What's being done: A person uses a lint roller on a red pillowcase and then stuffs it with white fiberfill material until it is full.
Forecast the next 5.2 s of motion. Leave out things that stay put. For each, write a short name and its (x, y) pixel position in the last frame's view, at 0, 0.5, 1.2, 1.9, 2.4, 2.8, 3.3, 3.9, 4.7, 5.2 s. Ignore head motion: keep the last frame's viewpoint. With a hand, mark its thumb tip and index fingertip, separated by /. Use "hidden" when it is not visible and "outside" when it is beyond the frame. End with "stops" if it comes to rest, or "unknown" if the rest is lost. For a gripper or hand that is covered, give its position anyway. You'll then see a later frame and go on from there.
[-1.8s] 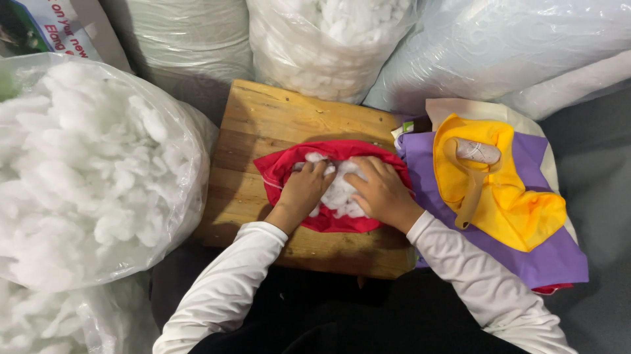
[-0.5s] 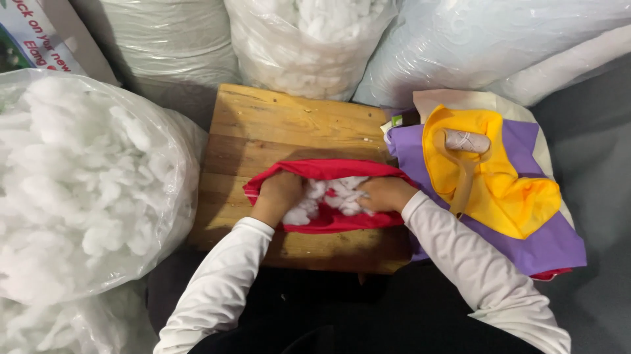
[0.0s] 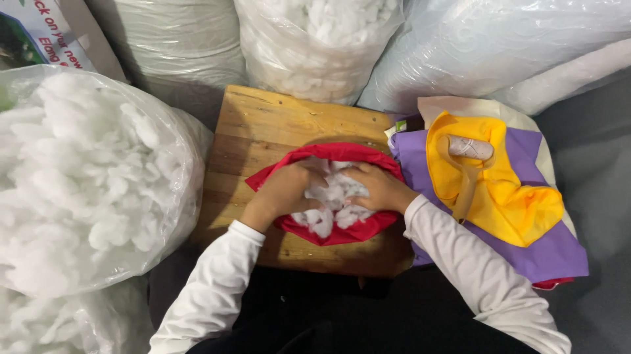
red pillowcase: (330, 193) (330, 192) (326, 191) (337, 175) (332, 172) (327, 175) (318, 171) (324, 172) (331, 175) (331, 175)
white fiberfill stuffing: (331, 197) (325, 196) (326, 197) (337, 176) (335, 172) (335, 177) (329, 173) (327, 182) stops
handful of white fiberfill: hidden hidden hidden hidden hidden hidden outside outside (335, 167) (313, 153)
left hand: (321, 205)/(330, 186) (316, 178)/(319, 168) (303, 192)/(306, 182) (283, 162)/(252, 130) (298, 152)/(291, 120) (321, 178)/(327, 158) (314, 149)/(317, 140) (314, 139)/(307, 115) (348, 178)/(347, 143) (316, 148)/(309, 137)
right hand: (346, 203)/(342, 173) (331, 209)/(329, 195) (337, 187)/(326, 169) (424, 167)/(434, 182) (394, 155)/(403, 157) (355, 173)/(349, 155) outside outside (342, 178)/(343, 161) (373, 164)/(364, 157)

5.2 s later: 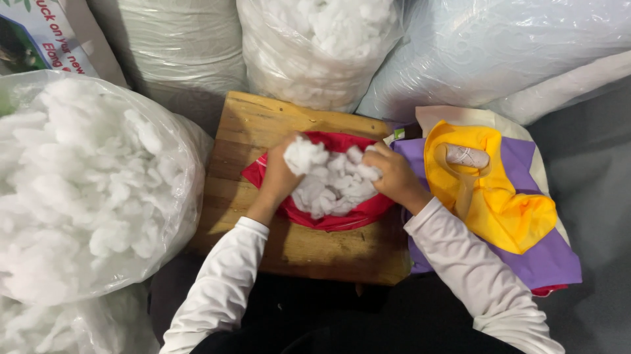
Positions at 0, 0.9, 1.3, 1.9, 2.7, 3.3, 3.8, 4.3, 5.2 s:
red pillowcase: (330, 182) (327, 181) (328, 179) (328, 180) (328, 181) (335, 179) (343, 172) (345, 168) (340, 180)
white fiberfill stuffing: (332, 187) (333, 183) (327, 177) (331, 177) (330, 178) (336, 178) (343, 173) (341, 158) (337, 167)
left hand: (316, 154)/(310, 143) (312, 175)/(314, 152) (302, 181)/(307, 168) (318, 185)/(318, 179) (332, 190)/(329, 179) (287, 177)/(280, 159) (297, 171)/(278, 149) (271, 155)/(290, 152) (276, 180)/(279, 146)
right hand: (371, 171)/(363, 164) (348, 171)/(354, 152) (346, 179)/(340, 168) (345, 190)/(341, 184) (339, 180)/(336, 167) (400, 173)/(413, 183) (405, 158)/(399, 157) (418, 174)/(410, 164) (402, 192)/(383, 164)

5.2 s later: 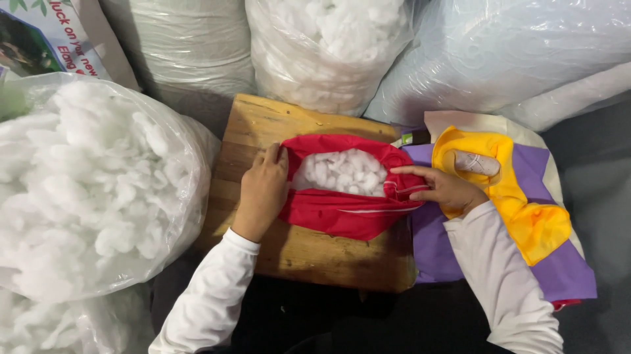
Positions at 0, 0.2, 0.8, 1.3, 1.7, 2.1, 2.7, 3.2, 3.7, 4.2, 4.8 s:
red pillowcase: (345, 185) (346, 184) (331, 187) (338, 187) (339, 188) (338, 187) (338, 187) (336, 181) (336, 187) (334, 184) (336, 191)
white fiberfill stuffing: (341, 172) (347, 173) (347, 173) (347, 173) (347, 173) (347, 173) (348, 172) (349, 171) (343, 176) (341, 175) (347, 186)
handful of white fiberfill: hidden hidden (333, 39) outside (417, 93) (337, 159) (344, 182) hidden hidden hidden hidden
left hand: (280, 184)/(284, 151) (318, 185)/(319, 158) (330, 209)/(326, 203) (328, 188)/(329, 182) (334, 180)/(315, 129) (348, 171)/(342, 141) (344, 190)/(336, 140) (327, 182)/(322, 163) (320, 184)/(322, 175) (325, 190)/(333, 186) (323, 177)/(326, 175)
right hand: (407, 199)/(388, 171) (408, 181)/(403, 156) (334, 55)/(332, 33) outside (423, 107)/(426, 87) (334, 173)/(337, 151) (344, 191)/(334, 166) (371, 174)/(384, 153) (353, 199)/(349, 185) (359, 197)/(355, 192) (373, 182)/(369, 170)

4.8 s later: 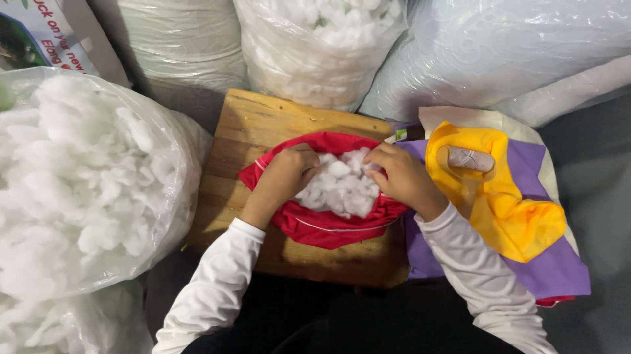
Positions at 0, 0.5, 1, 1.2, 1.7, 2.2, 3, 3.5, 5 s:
red pillowcase: (328, 189) (326, 183) (330, 190) (328, 187) (327, 191) (327, 190) (322, 187) (318, 189) (339, 173)
white fiberfill stuffing: (339, 183) (339, 178) (341, 181) (343, 181) (336, 186) (335, 180) (341, 183) (328, 183) (333, 168)
left hand: (315, 174)/(318, 172) (315, 177)/(326, 161) (312, 193)/(314, 179) (323, 178)/(329, 162) (314, 170)/(314, 158) (302, 159)/(307, 157) (334, 209)/(328, 164) (307, 179)/(311, 166) (274, 173)/(278, 141)
right hand: (366, 179)/(362, 167) (358, 182)/(351, 177) (358, 216)/(351, 195) (360, 200)/(355, 171) (351, 190)/(347, 166) (334, 210)/(321, 193) (351, 194)/(352, 155) (346, 194)/(344, 190) (399, 193)/(403, 144)

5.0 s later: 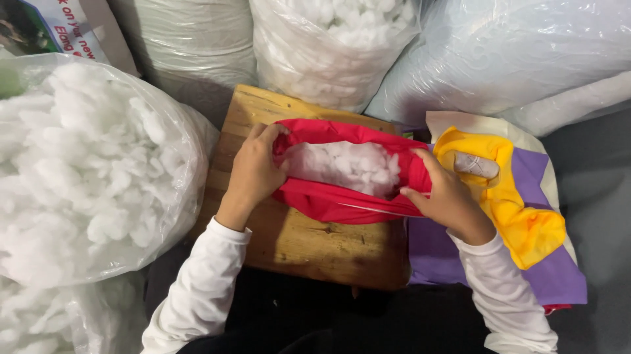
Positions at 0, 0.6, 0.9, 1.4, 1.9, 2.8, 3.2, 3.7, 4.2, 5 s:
red pillowcase: (347, 172) (332, 185) (325, 183) (327, 185) (327, 185) (327, 185) (327, 185) (327, 185) (327, 185) (332, 175)
white fiberfill stuffing: (342, 167) (333, 180) (333, 180) (333, 180) (333, 180) (333, 180) hidden hidden hidden (336, 175)
handful of white fiberfill: hidden hidden hidden hidden (62, 171) (123, 153) (338, 188) (352, 181) (347, 165) hidden
left hand: (283, 170)/(288, 138) (281, 203)/(288, 139) (296, 179)/(304, 152) (140, 185)/(43, 135) (113, 199)/outside (57, 216)/outside (51, 186)/(9, 176) (347, 210)/(371, 144) (311, 155)/(327, 134) (308, 170)/(309, 165)
right hand: (405, 194)/(412, 146) (382, 220)/(391, 153) (373, 211)/(373, 170) (178, 210)/(142, 165) (88, 202)/(34, 157) (119, 180)/(105, 140) (352, 197)/(345, 162) (343, 190)/(358, 140) (384, 157)/(379, 138) (362, 181)/(366, 176)

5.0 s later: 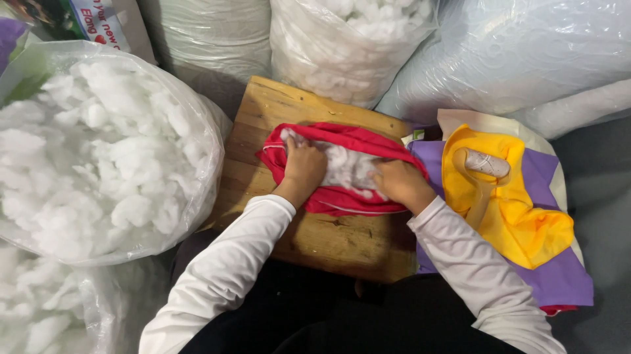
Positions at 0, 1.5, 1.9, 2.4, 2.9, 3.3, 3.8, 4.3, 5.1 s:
red pillowcase: (343, 169) (344, 170) (342, 169) (344, 174) (347, 172) (348, 174) (344, 175) (334, 164) (329, 157)
white fiberfill stuffing: (347, 169) (355, 156) (350, 155) (347, 171) (366, 167) (357, 162) (352, 172) (348, 157) (350, 148)
left hand: (319, 164)/(320, 159) (335, 194)/(343, 192) (338, 169)/(344, 170) (349, 150)/(352, 139) (344, 149)/(343, 135) (334, 187)/(350, 169) (327, 178)/(341, 145) (318, 164)/(327, 152) (325, 138)/(330, 118)
right hand: (373, 176)/(376, 172) (367, 181)/(361, 176) (353, 192)/(353, 181) (355, 186)/(355, 171) (397, 183)/(390, 178) (360, 183)/(360, 176) (368, 178)/(365, 166) (356, 186)/(349, 173) (360, 51)/(368, 24)

